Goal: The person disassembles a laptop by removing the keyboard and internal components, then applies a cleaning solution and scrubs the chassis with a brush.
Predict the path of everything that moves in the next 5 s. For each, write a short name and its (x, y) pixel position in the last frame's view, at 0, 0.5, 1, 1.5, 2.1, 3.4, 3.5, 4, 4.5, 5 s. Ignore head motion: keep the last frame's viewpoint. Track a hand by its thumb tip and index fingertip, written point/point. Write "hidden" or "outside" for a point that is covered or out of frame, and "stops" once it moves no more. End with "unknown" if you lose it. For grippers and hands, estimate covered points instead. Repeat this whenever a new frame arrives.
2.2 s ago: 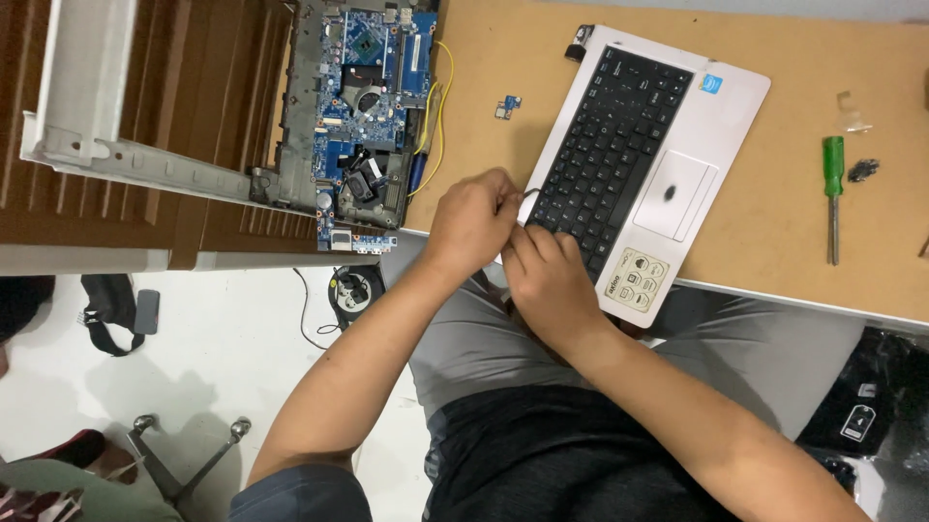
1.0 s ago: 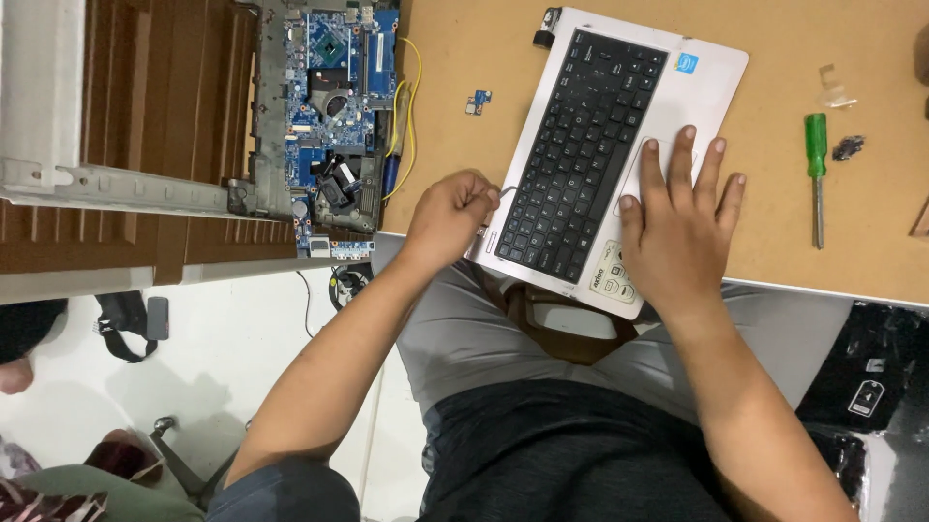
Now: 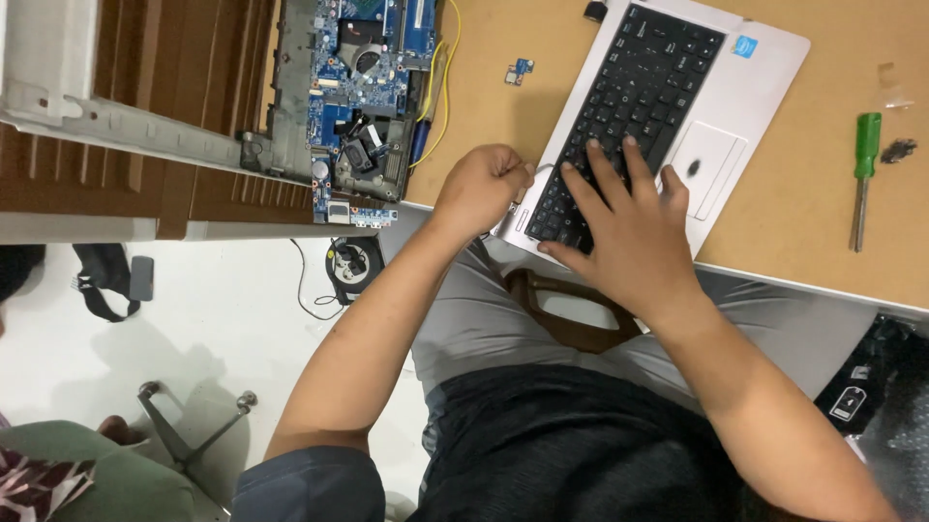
black laptop keyboard: (627, 128) (627, 131) (632, 126) (633, 126) (635, 127) (644, 125) stops
pale pink laptop top case with touchpad: (656, 142) (653, 142) (661, 140) (664, 140) (669, 141) (674, 127) (676, 127) (671, 127) (678, 121) (679, 122)
curved black tweezers: (537, 171) (541, 171) (543, 173) (545, 159) hidden (572, 169) (573, 170) (558, 122) (573, 123) (581, 119)
left hand: (526, 173)/(531, 184) (528, 174)/(530, 183) (541, 175)/(529, 185) (544, 165)/(529, 173) (542, 171)/(540, 159) (574, 182)/(566, 174) (571, 181)/(566, 180) (550, 132)/(549, 128) (560, 134)/(560, 127) (561, 131)/(567, 131)
right hand: (543, 249)/(564, 169) (544, 240)/(549, 203) (547, 240)/(548, 206) (548, 239)/(550, 205) (547, 238)/(553, 207) (613, 238)/(595, 206) (614, 242)/(599, 213) (630, 257)/(624, 244) stops

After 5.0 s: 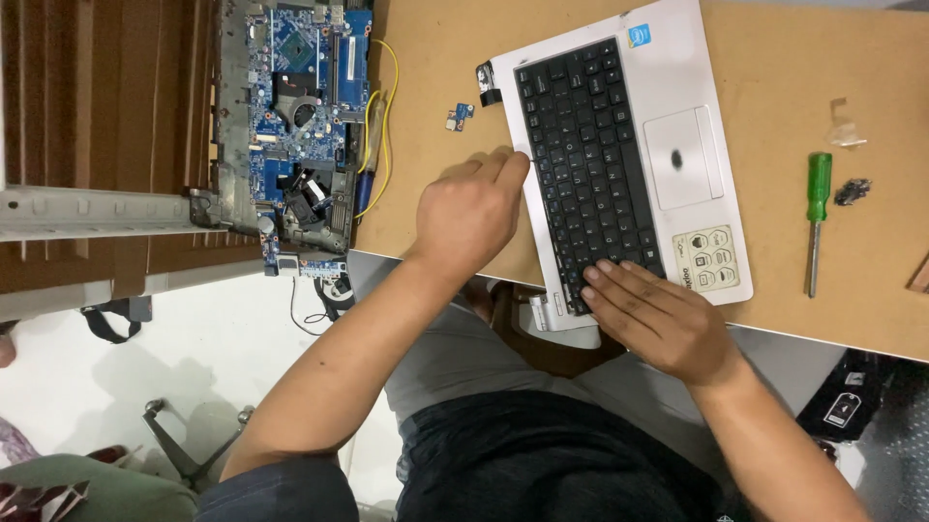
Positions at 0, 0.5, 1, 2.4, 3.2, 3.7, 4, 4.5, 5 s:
black laptop keyboard: (588, 174) (588, 183) (585, 192) (584, 165) (593, 155) (595, 156) stops
curved black tweezers: (528, 160) (526, 158) hidden (533, 173) (529, 160) (523, 160) (519, 160) (500, 132) hidden
left hand: (509, 172)/(515, 172) (508, 172)/(513, 162) (506, 191)/(516, 180) (510, 198)/(526, 180) (514, 181)/(527, 166) (511, 162)/(532, 155) (512, 173)/(519, 162) (491, 146)/(495, 140) (494, 134)/(503, 122)
right hand: (584, 303)/(577, 295) (594, 307)/(580, 297) (586, 312)/(574, 298) (536, 306)/(568, 289) (529, 304)/(570, 289) stops

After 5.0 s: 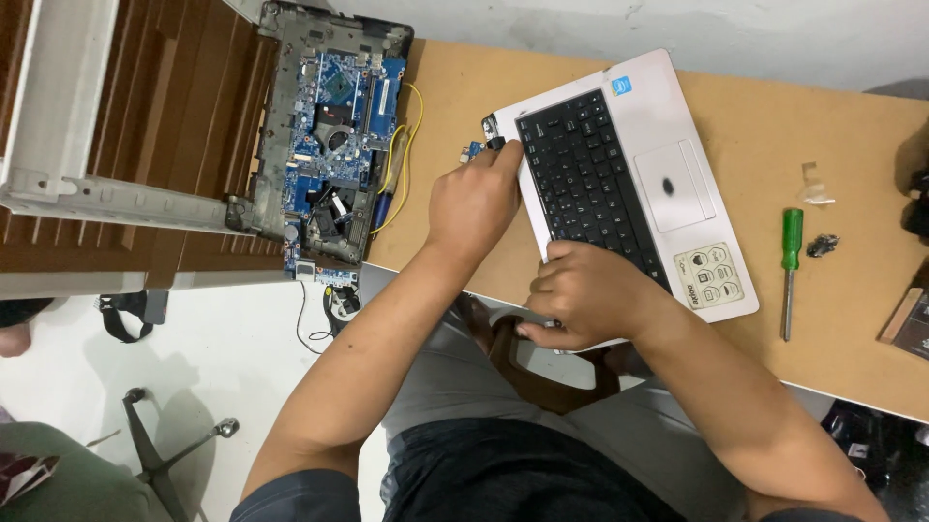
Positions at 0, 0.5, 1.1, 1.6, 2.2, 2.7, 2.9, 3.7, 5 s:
black laptop keyboard: (592, 200) (592, 202) (592, 205) (592, 194) (598, 190) (473, 334) (488, 334) (444, 332) (421, 324)
pale pink laptop top case with touchpad: (620, 197) (625, 202) (627, 211) (622, 210) (580, 231) (592, 221) (594, 224) (617, 238) (551, 256)
curved black tweezers: hidden hidden (500, 145) (500, 193) (533, 170) (416, 336) (433, 332) (385, 341) (361, 346)
left hand: (503, 170)/(512, 160) (504, 157)/(513, 150) (501, 148)/(508, 144) (522, 193)/(507, 214) (578, 167)/(580, 183) (444, 331)/(461, 325) (455, 334)/(474, 326) (411, 329)/(431, 323) (384, 338)/(411, 314)
right hand: (517, 325)/(559, 316) (517, 329)/(558, 315) (517, 326)/(553, 313) (521, 329)/(557, 314) (686, 274)/(673, 237) (674, 284)/(714, 249) (666, 280)/(731, 228) (701, 288)/(708, 270) (549, 333)/(545, 350)

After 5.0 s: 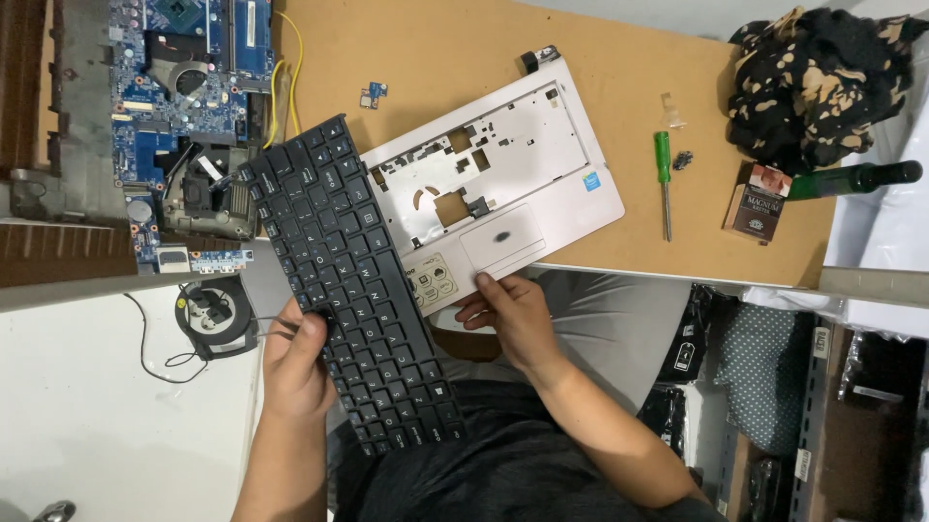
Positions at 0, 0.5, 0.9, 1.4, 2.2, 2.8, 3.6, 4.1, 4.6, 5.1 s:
black laptop keyboard: (350, 287) (342, 284) (379, 277) (474, 255) (615, 216) (661, 188) (657, 205) (638, 199) (142, 83) (138, 73)
curved black tweezers: (282, 326) (270, 327) (311, 322) (424, 294) (427, 251) (497, 362) (544, 355) (441, 314) (360, 282) (291, 255)
left hand: (311, 311)/(335, 279) (298, 312)/(322, 286) (342, 307)/(355, 292) (465, 276)/(461, 285) (485, 231)/(501, 229) (511, 313)/(538, 292) (573, 291)/(588, 283) (547, 303)/(516, 236) (114, 151)/(87, 139) (306, 223)/(314, 199)
right hand: (478, 275)/(475, 294) (466, 270)/(458, 291) (441, 279)/(428, 290) (604, 302)/(563, 276) (602, 280)/(606, 261) (680, 259)/(679, 203) (660, 272)/(660, 214) (644, 272)/(642, 227) (528, 314)/(503, 299) (593, 286)/(578, 295)

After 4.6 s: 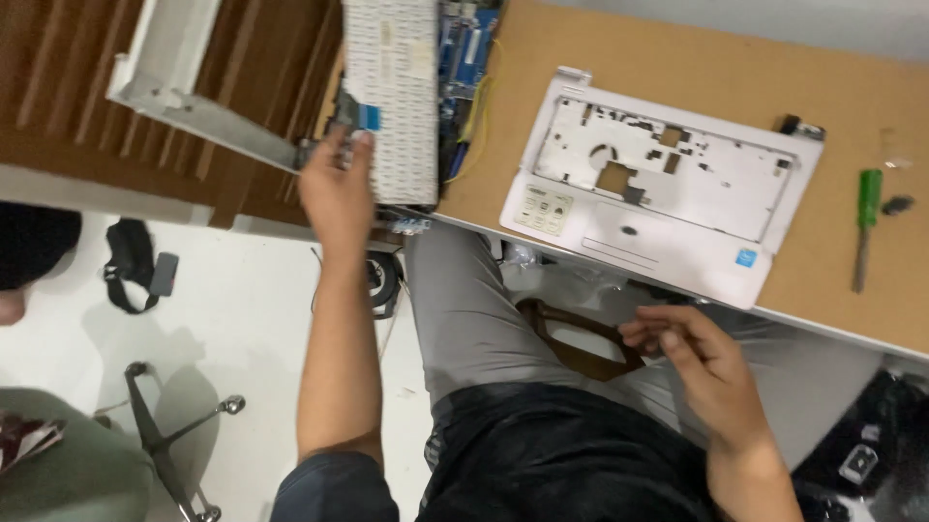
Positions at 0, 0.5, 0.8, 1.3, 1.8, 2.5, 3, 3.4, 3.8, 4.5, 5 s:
pale pink laptop top case with touchpad: (660, 193) (660, 193) (671, 183) (680, 204) (669, 213) (699, 233) (746, 244) (761, 248) (773, 244) (772, 273) (754, 264)
curved black tweezers: (516, 262) (464, 231) (504, 238) (471, 249) (459, 248) (466, 255) (465, 282) (472, 282) (482, 291) (479, 290) (473, 280)
left hand: (364, 136)/(348, 127) (481, 208)/(491, 189) (531, 225)/(507, 192) (509, 244)/(495, 229) (502, 240)/(489, 223) (506, 248)/(494, 230) (515, 283)/(502, 259) (522, 283)/(512, 259) (534, 290)/(545, 258) (527, 287)/(542, 257) (518, 276)/(529, 252)
right hand: (665, 333)/(641, 314) (747, 326)/(725, 332) (744, 320)/(763, 285) (794, 323)/(803, 298) (783, 345)/(794, 334) (807, 348)/(844, 316) (862, 354)/(883, 318) (868, 354)/(892, 319) (868, 345)/(898, 334) (878, 367)/(917, 321) (867, 375)/(896, 338)

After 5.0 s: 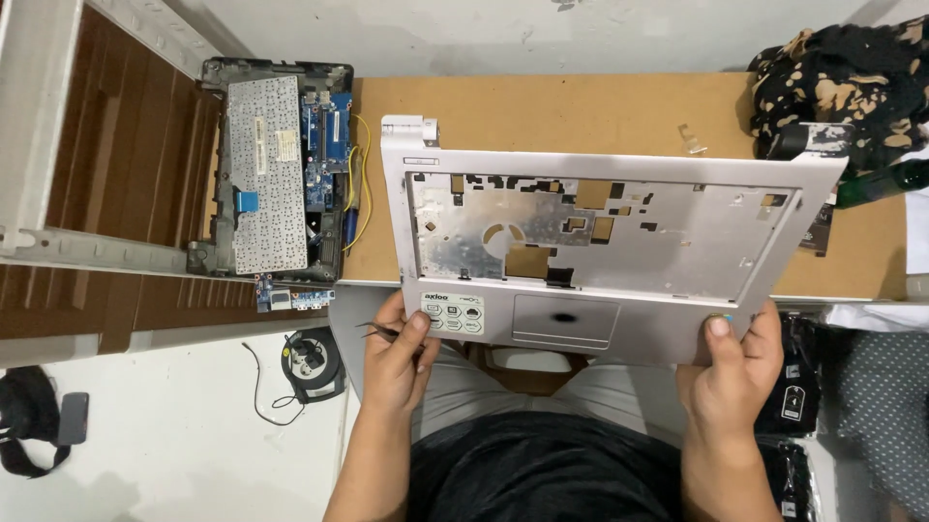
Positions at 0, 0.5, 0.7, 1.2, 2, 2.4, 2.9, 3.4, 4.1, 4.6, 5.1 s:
pale pink laptop top case with touchpad: (592, 255) (543, 192) (551, 192) (755, 123) (649, 172) (662, 191) (666, 217) (679, 195) (678, 226) (664, 232) (647, 216)
curved black tweezers: (382, 331) (388, 313) (393, 318) (448, 362) (386, 355) (393, 377) (378, 399) (401, 391) (381, 332) (338, 287) (368, 253)
left hand: (422, 315)/(430, 291) (426, 293)/(422, 257) (434, 295)/(430, 264) (481, 326)/(493, 292) (421, 326)/(427, 269) (446, 353)/(434, 290) (440, 363)/(428, 306) (454, 364)/(450, 308) (434, 291)/(424, 234) (401, 236)/(392, 237) (402, 222)/(389, 216)
right hand: (718, 321)/(733, 285) (543, 313)/(606, 227) (552, 275)/(565, 210) (670, 242)/(675, 195) (627, 314)/(621, 276) (635, 315)/(627, 280) (641, 356)/(636, 322) (661, 326)/(661, 279) (638, 310)/(625, 326) (629, 306)/(630, 325) (629, 323)/(633, 284)

